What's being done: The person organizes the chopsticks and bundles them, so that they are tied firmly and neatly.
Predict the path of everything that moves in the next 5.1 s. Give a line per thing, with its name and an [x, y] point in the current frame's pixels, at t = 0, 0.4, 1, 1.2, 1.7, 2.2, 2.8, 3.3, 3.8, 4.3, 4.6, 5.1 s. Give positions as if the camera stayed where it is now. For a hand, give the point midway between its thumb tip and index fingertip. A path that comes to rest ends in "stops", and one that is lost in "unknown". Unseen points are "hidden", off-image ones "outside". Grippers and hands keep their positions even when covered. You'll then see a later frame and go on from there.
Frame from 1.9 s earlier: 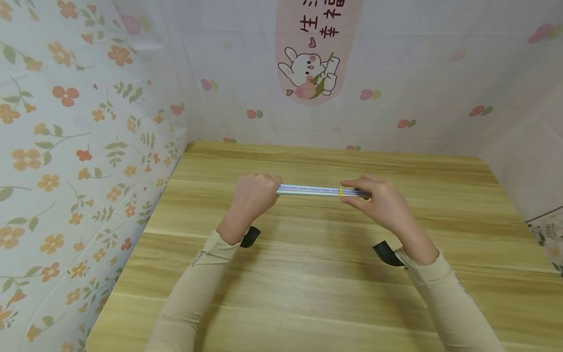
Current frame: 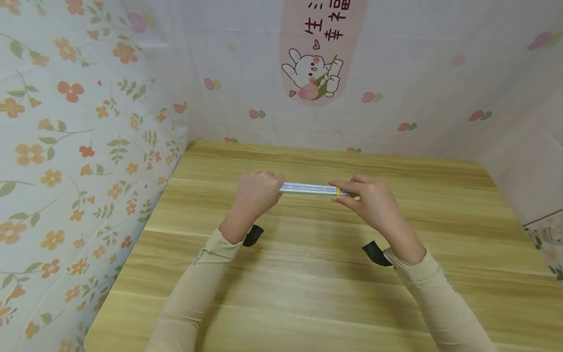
left hand: [273, 186] [276, 186] [273, 186] [274, 186] [275, 186] [277, 186] [278, 185] stops
right hand: [336, 194] [334, 193] [341, 199] [342, 199] [337, 197] [331, 195] [330, 193] [340, 197] [335, 198] [326, 195] [322, 194] [334, 194]

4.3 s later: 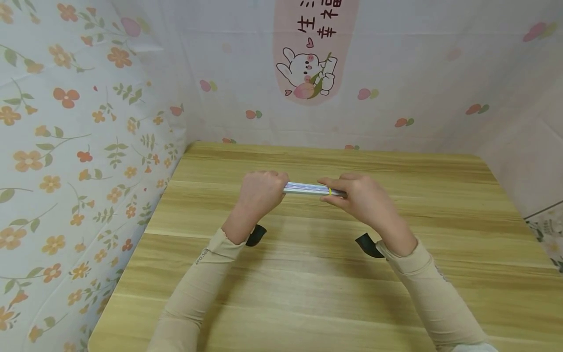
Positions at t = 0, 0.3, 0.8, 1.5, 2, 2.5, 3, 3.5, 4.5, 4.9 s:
yellow rubber band: [330, 190] [329, 191] [331, 188] [330, 188] [327, 190] [325, 191] [323, 189] [323, 189] [318, 190] [318, 190]
left hand: [278, 184] [283, 184] [279, 184] [279, 184] [282, 184] [287, 183] [280, 186] [278, 186] [287, 183] [290, 183]
right hand: [323, 193] [319, 192] [331, 192] [333, 194] [323, 192] [316, 192] [322, 192] [328, 195] [312, 192] [309, 190]

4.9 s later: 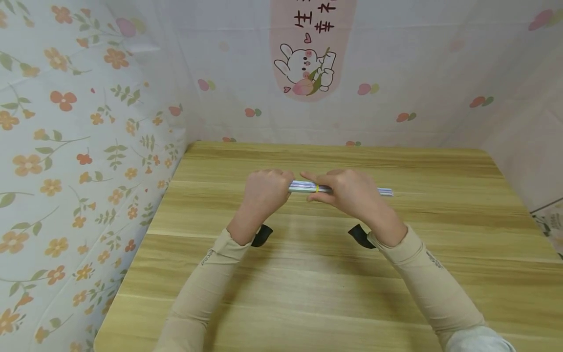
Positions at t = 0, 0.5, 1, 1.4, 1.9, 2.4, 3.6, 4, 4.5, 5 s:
left hand: [290, 181] [284, 184] [287, 183] [295, 189] [292, 190] [282, 188] [279, 187] [280, 187] stops
right hand: [308, 189] [321, 190] [327, 193] [331, 196] [338, 196] [347, 194] [355, 193] [355, 193] [354, 195] [353, 199]

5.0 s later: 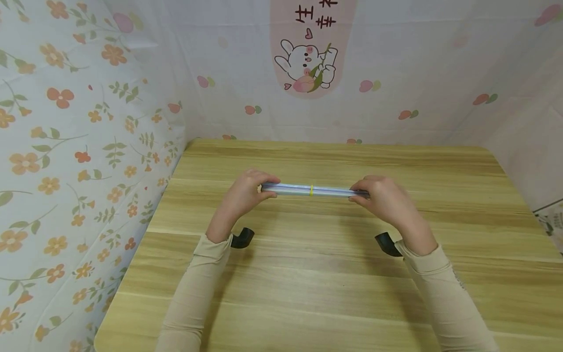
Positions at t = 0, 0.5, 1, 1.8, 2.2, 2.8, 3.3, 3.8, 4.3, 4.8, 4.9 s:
bundle of pale blue chopsticks: [312, 191] [312, 194] [312, 197] [310, 201] [310, 202] [309, 205] [309, 207] [309, 208] stops
yellow rubber band: [311, 191] [311, 194] [312, 197] [310, 201] [309, 202] [309, 205] [308, 207] [308, 208] stops
left hand: [280, 190] [281, 194] [283, 197] [282, 200] [281, 202] [282, 205] [282, 206] stops
right hand: [354, 197] [353, 201] [352, 204] [349, 208] [349, 209] [347, 211] [346, 213] [346, 215] stops

